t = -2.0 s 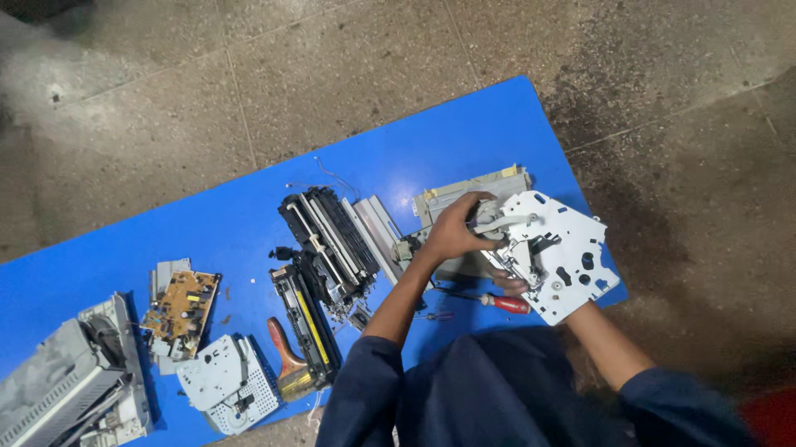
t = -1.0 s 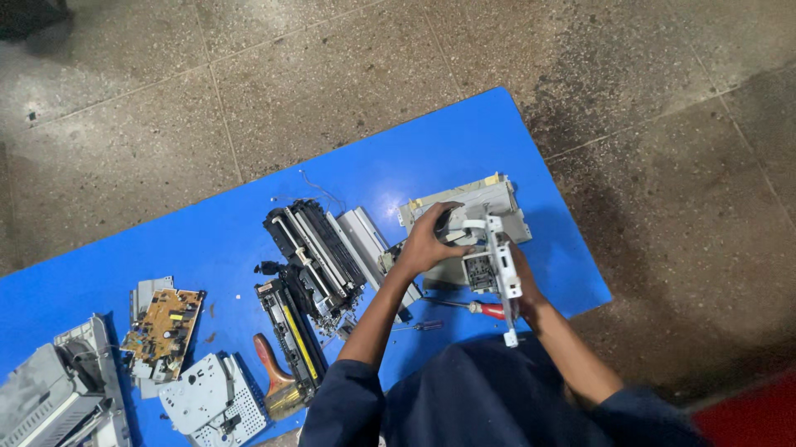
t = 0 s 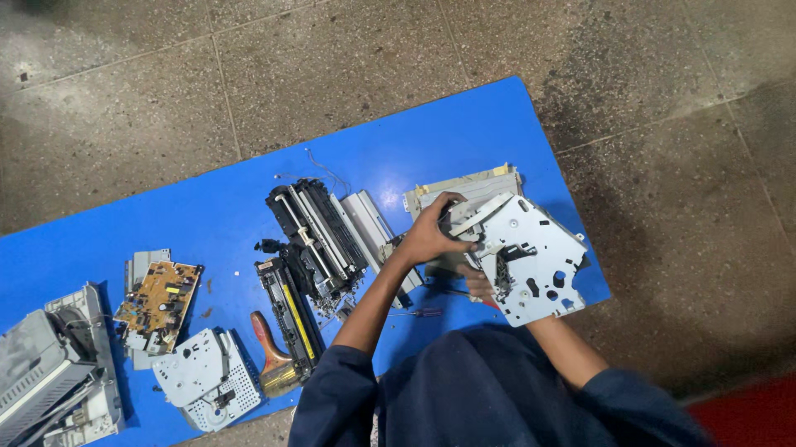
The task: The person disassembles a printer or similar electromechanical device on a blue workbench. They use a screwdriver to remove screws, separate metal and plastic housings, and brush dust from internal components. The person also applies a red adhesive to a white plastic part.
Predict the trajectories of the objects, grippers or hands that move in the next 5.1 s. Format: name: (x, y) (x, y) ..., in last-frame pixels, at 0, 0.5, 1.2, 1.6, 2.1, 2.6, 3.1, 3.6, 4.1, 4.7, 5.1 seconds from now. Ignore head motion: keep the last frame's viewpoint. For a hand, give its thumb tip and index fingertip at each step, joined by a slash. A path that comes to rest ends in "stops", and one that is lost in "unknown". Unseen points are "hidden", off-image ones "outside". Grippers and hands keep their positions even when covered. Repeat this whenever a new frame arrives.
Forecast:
grey metal printer chassis with side plate and motor: (507, 255) (502, 259) (502, 257) (499, 270) (507, 257) (497, 269) (500, 259) (501, 235) (499, 216) (479, 228) (495, 215)
left hand: (475, 248)/(465, 201) (473, 248)/(463, 205) (473, 250)/(463, 197) (478, 267)/(479, 215) (473, 252)/(469, 206) (473, 260)/(469, 212) (483, 254)/(478, 223) (482, 201)/(479, 204) (437, 181)/(449, 191) (379, 269)/(381, 260) (326, 345)/(321, 328)
right hand: (486, 253)/(464, 254) (495, 251)/(473, 251) (501, 242)/(478, 240) (511, 256)/(489, 252) (503, 255)/(483, 249) (495, 246)/(475, 239) (494, 246)/(470, 245) (514, 219)/(491, 220) (517, 200)/(499, 205) (521, 206)/(554, 196) (539, 221)/(570, 199)

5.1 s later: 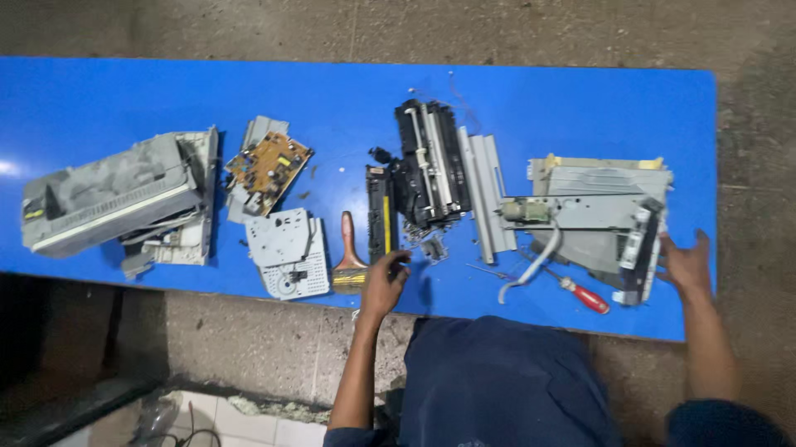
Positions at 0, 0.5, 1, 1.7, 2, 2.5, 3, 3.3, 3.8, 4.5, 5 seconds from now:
grey metal printer chassis with side plate and motor: (597, 220) (597, 220) (597, 220) (567, 226) (587, 225) (594, 225) (592, 224) (589, 228) (588, 229) (594, 222) (588, 232)
paintbrush with red-orange handle: (350, 260) (348, 241) (420, 230) (626, 219) (615, 248) (588, 235) (561, 240) (565, 248) (545, 248) (596, 243) (579, 281)
left hand: (405, 270)/(406, 253) (360, 266)/(342, 229) (435, 248)/(425, 236) (529, 244)/(539, 196) (521, 233)/(530, 199) (536, 258)/(531, 220) (543, 258)/(535, 232) (543, 259)/(530, 228) (551, 249)/(507, 197) (515, 227)/(527, 223) (526, 234)/(533, 225)
right hand: (661, 235)/(700, 226) (598, 266)/(621, 250) (521, 298)/(530, 263) (621, 241)/(610, 218) (577, 260)/(592, 239) (566, 243)/(586, 228) (557, 256)/(550, 226) (558, 257)/(550, 221) (546, 256)/(552, 243) (566, 252)/(593, 237) (555, 275)/(566, 247)

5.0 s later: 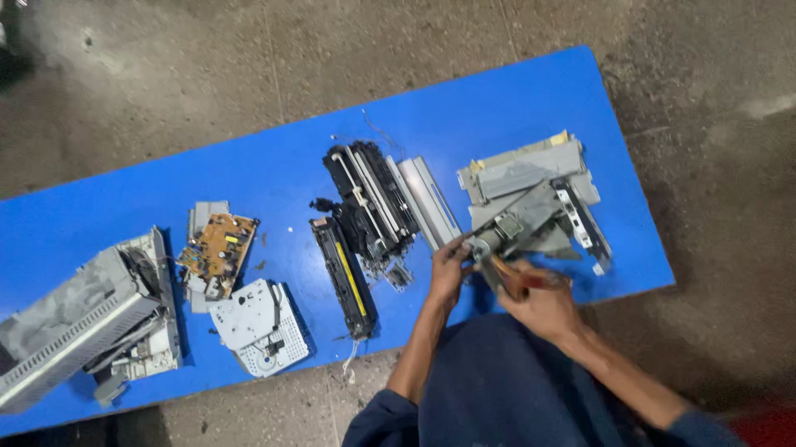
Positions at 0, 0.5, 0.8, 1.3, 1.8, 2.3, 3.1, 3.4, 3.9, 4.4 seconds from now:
grey metal printer chassis with side plate and motor: (529, 216) (527, 210) (525, 208) (520, 212) (521, 200) (502, 227) (495, 224) (488, 228) (488, 234) (510, 229)
paintbrush with red-orange handle: (516, 278) (534, 298) (547, 245) (520, 258) (523, 223) (507, 198) (518, 204) (498, 216) (504, 216) (662, 225)
left hand: (467, 241)/(472, 229) (466, 235)/(469, 225) (464, 237)/(467, 228) (448, 244)/(453, 235) (482, 263)/(458, 239) (481, 272)/(461, 242) (455, 268)/(442, 250) (450, 268)/(440, 252) (453, 284)/(438, 263) (467, 281)/(450, 265)
right hand: (495, 278)/(496, 249) (519, 303)/(511, 281) (527, 245)/(519, 232) (520, 254)/(513, 246) (517, 232)/(532, 223) (497, 215)/(489, 202) (511, 216)/(528, 213) (493, 224)/(499, 209) (503, 228)/(511, 220) (636, 233)/(655, 222)

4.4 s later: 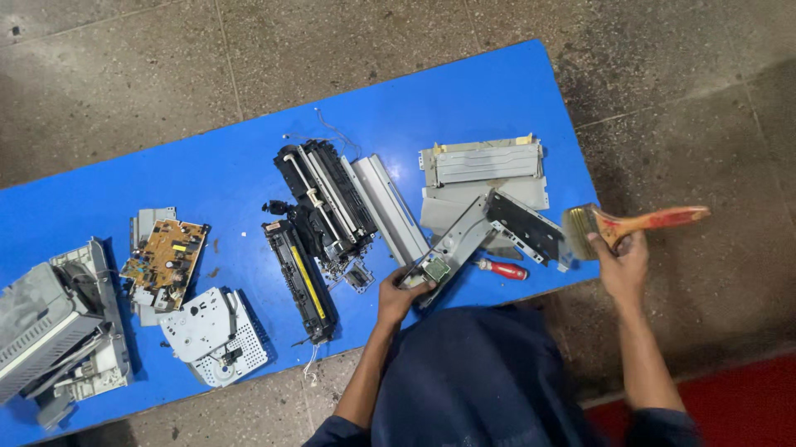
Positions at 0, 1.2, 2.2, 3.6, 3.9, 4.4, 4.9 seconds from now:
grey metal printer chassis with side plate and motor: (470, 233) (489, 246) (557, 198) (550, 202) (552, 205) (550, 206) (549, 215)
paintbrush with red-orange handle: (616, 226) (603, 197) (631, 228) (654, 220) (635, 190) (578, 237) (623, 210)
left hand: (431, 286)/(415, 269) (450, 329)/(424, 297) (498, 243)/(481, 211) (510, 253)/(485, 228) (515, 259)/(489, 233) (514, 256)/(486, 232) (520, 268)/(491, 242)
right hand: (592, 234)/(609, 222) (597, 198)/(598, 192) (613, 219)/(600, 209) (628, 218)/(637, 207) (599, 191)/(610, 194) (571, 211)/(585, 208) (601, 210)/(620, 206)

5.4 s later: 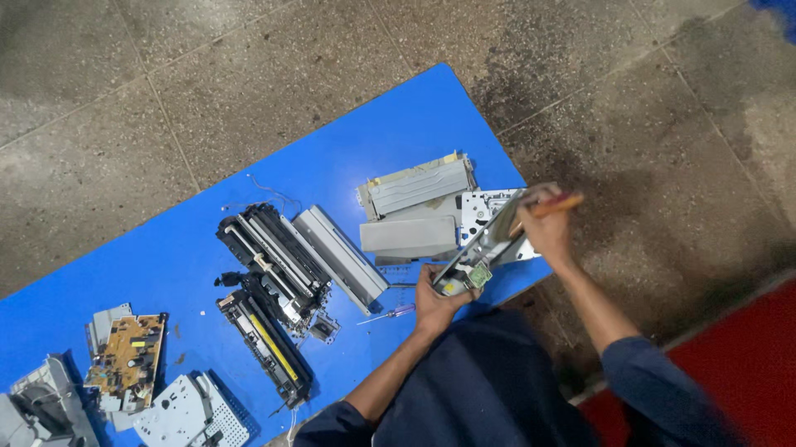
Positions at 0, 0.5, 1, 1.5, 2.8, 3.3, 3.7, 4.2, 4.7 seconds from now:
grey metal printer chassis with side plate and motor: (491, 236) (491, 231) (501, 231) (499, 252) (522, 248) (533, 248) (532, 259) (524, 244) (513, 237)
paintbrush with red-orange handle: (542, 209) (565, 156) (521, 262) (568, 231) (567, 260) (543, 268) (542, 270) (546, 240) (578, 322)
left hand: (478, 288)/(448, 267) (467, 288)/(442, 272) (473, 294)/(446, 268) (473, 310)/(462, 277) (506, 299)/(523, 293) (524, 295)/(528, 293) (500, 308)/(512, 300) (560, 299)/(563, 299) (591, 292)/(592, 287)
right hand: (523, 193)/(530, 191) (546, 157)/(555, 162) (505, 267)/(499, 241) (547, 234)/(558, 225) (561, 246)/(565, 243) (527, 265)/(534, 264) (528, 264)/(534, 263) (534, 258)/(538, 252) (570, 292)/(575, 274)

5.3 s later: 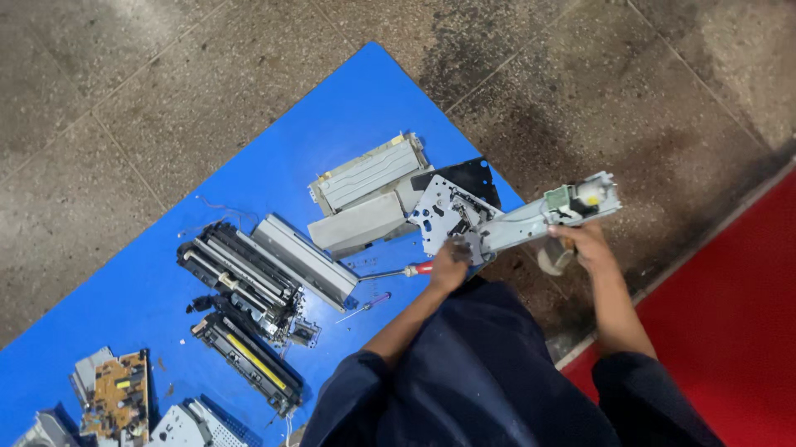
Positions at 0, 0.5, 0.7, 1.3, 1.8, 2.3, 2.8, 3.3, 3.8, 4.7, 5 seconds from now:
grey metal printer chassis with side plate and motor: (504, 227) (509, 229) (506, 234) (501, 234) (503, 235) (505, 238) (507, 242) (501, 255) (497, 265) (504, 255) (488, 271)
paintbrush with red-orange handle: (557, 255) (568, 255) (562, 259) (548, 250) (555, 252) (556, 252) (554, 258) (544, 275) (538, 291) (537, 290) (497, 318)
left hand: (471, 253)/(464, 231) (489, 260)/(485, 249) (490, 273)/(479, 264) (482, 273)/(476, 270) (482, 271)/(482, 262) (488, 277)/(487, 278) (483, 293)/(479, 277) (447, 292)/(448, 283) (450, 297)/(444, 282) (437, 280)/(427, 265) (425, 268)/(418, 257)
right hand: (548, 229)/(555, 209) (558, 222)/(559, 207) (558, 221)/(563, 205) (543, 216)/(549, 199) (555, 209)/(561, 197) (556, 208)/(562, 195) (559, 211)/(563, 203) (568, 239)/(567, 233) (554, 251)/(563, 240) (538, 258)/(549, 232) (502, 297)/(517, 281)

